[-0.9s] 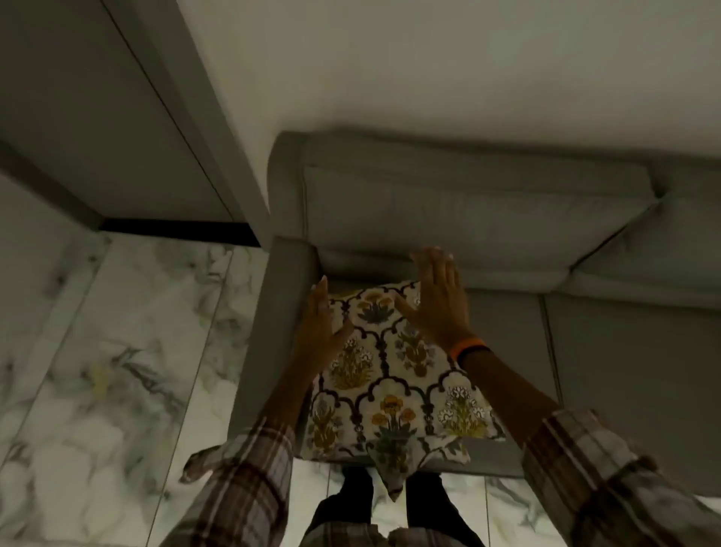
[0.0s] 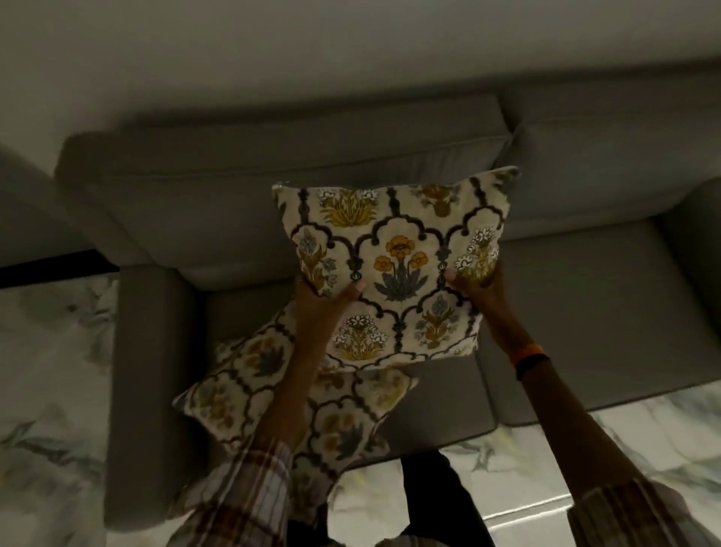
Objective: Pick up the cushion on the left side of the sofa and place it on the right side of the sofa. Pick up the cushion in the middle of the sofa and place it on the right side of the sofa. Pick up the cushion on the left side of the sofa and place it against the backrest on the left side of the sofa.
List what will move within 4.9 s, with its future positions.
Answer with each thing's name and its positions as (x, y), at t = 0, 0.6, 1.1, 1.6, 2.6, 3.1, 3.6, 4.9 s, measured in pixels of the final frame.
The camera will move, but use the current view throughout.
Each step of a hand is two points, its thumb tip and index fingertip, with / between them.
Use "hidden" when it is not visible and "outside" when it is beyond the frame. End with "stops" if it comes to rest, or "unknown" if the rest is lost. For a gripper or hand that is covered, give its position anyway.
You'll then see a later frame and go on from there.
floral patterned cushion: (397, 273) (478, 243) (464, 248) (464, 248) (464, 248) (464, 248) (464, 248) (482, 248)
floral patterned cushion: (295, 400) (295, 400) (295, 400) (297, 392) (594, 277) outside outside (609, 247)
left hand: (370, 284)/(320, 264) (469, 259)/(438, 245) (424, 314)/(377, 290) (268, 375)/(210, 409) (558, 317)/(536, 292) (667, 246)/(640, 217) (667, 236)/(631, 221) (454, 276)/(412, 250)
right hand: (446, 278)/(472, 247) (498, 255)/(517, 234) (438, 312)/(452, 297) (315, 352)/(338, 319) (629, 282)/(614, 273) outside outside (494, 261)/(521, 243)

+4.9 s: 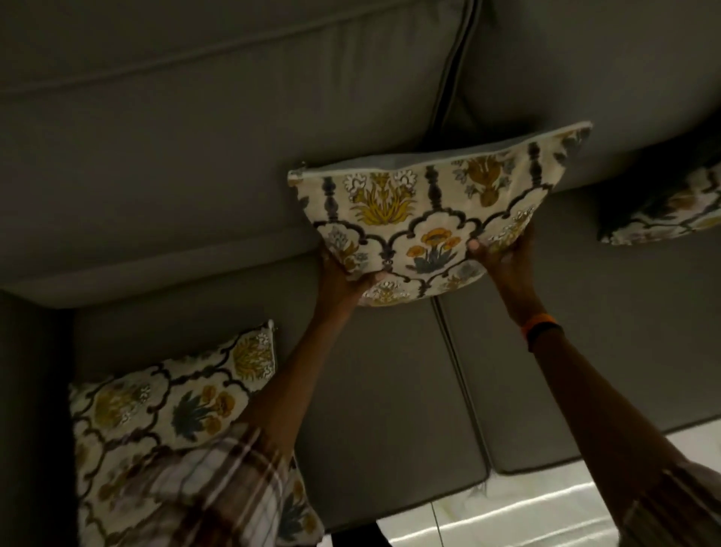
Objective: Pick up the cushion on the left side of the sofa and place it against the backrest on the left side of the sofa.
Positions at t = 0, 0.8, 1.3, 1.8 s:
floral patterned cushion: (430, 226) (253, 286) stops
floral patterned cushion: (175, 423) (56, 491) outside outside
left hand: (395, 274)/(336, 234) (97, 453)/(81, 442) (1, 374)/outside (5, 355)/outside
right hand: (464, 243)/(510, 209) (177, 420)/(222, 367) (105, 349)/(149, 282) (115, 333)/(174, 271)

